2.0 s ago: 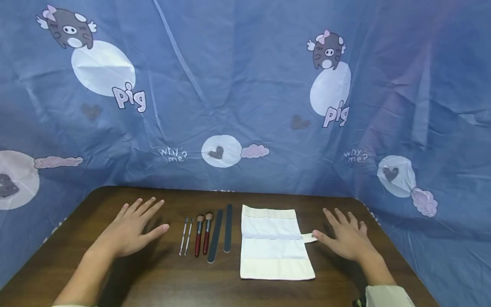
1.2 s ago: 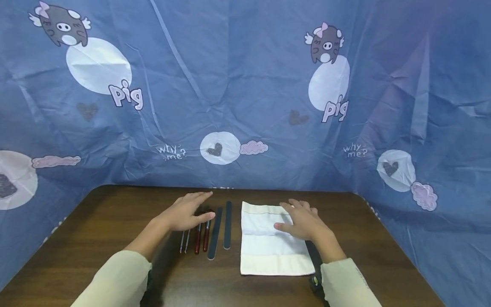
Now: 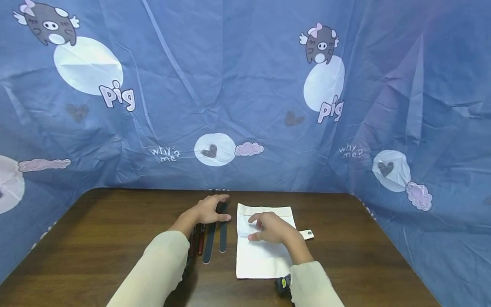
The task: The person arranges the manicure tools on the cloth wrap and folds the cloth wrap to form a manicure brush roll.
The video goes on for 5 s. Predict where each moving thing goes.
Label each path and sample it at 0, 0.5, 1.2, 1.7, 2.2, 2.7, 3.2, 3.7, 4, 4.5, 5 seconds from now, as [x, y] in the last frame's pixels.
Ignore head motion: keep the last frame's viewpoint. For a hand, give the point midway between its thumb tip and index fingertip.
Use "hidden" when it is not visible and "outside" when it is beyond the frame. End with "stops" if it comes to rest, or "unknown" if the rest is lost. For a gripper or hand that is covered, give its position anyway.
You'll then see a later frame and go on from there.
dark nail file: [224, 228] [224, 228] [224, 228] [224, 228] [224, 227] [225, 224] [226, 222] [232, 209] [238, 201] [240, 206] [242, 211]
left hand: [228, 203] [226, 205] [227, 207] [227, 209] [226, 208] [227, 202] [228, 197] [232, 182] [234, 177] [237, 182] [239, 187]

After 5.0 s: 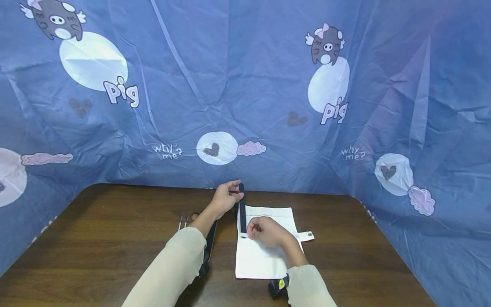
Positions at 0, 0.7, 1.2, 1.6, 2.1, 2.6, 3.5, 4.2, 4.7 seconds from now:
dark nail file: [242, 211] [243, 218] [243, 222] [243, 223] [243, 227] [243, 227] [244, 229] [244, 231] [243, 233]
left hand: [240, 186] [242, 194] [242, 198] [242, 198] [242, 202] [241, 202] [243, 204] stops

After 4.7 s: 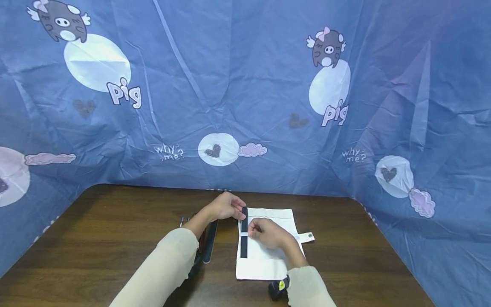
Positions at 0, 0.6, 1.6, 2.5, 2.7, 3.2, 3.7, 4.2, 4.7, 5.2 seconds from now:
left hand: [243, 209] [243, 213] [243, 217] [242, 218] [241, 219] [242, 219] [242, 219] [241, 217] [230, 210] [221, 207]
right hand: [248, 230] [248, 230] [248, 229] [248, 229] [248, 230] [256, 233] [261, 234] stops

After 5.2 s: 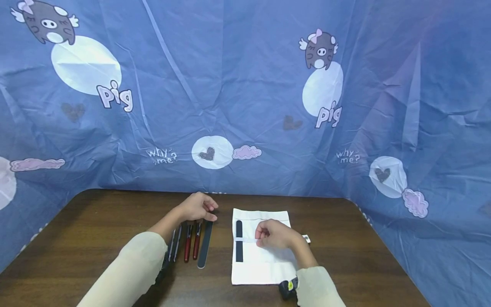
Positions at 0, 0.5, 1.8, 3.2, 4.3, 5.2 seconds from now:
dark nail file: [206, 240] [206, 240] [205, 238] [220, 225] [245, 212] [249, 221]
left hand: [216, 210] [214, 216] [213, 215] [224, 195] [239, 187] [244, 197]

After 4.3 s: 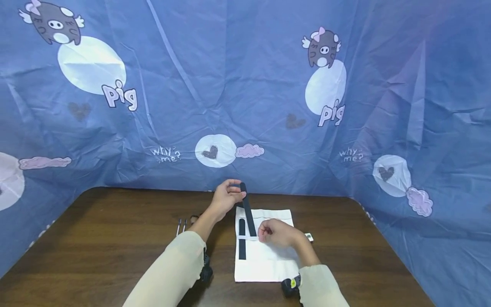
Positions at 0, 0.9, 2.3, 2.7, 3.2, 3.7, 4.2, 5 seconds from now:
dark nail file: [248, 210] [252, 220] [253, 230] [254, 234] [254, 236] [254, 237] stops
left hand: [242, 186] [247, 196] [249, 206] [250, 211] [250, 212] [250, 214] [250, 215] [250, 219]

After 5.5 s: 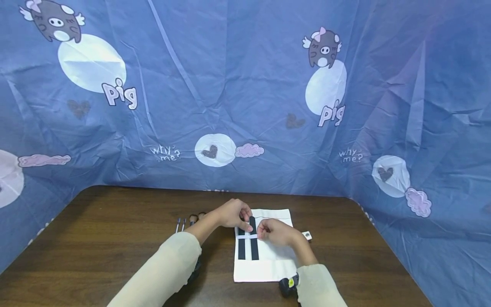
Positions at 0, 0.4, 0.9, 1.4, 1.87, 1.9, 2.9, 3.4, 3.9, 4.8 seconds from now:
red-handled brush: [202, 215] [202, 215] [202, 215] [202, 215] [202, 215] [202, 215] [202, 215] [202, 215] [202, 215] [208, 236]
left hand: [249, 220] [249, 221] [249, 221] [249, 221] [249, 221] [249, 221] [226, 206] [214, 208] [207, 220] [218, 221]
right hand: [258, 232] [259, 233] [261, 230] [267, 232] stops

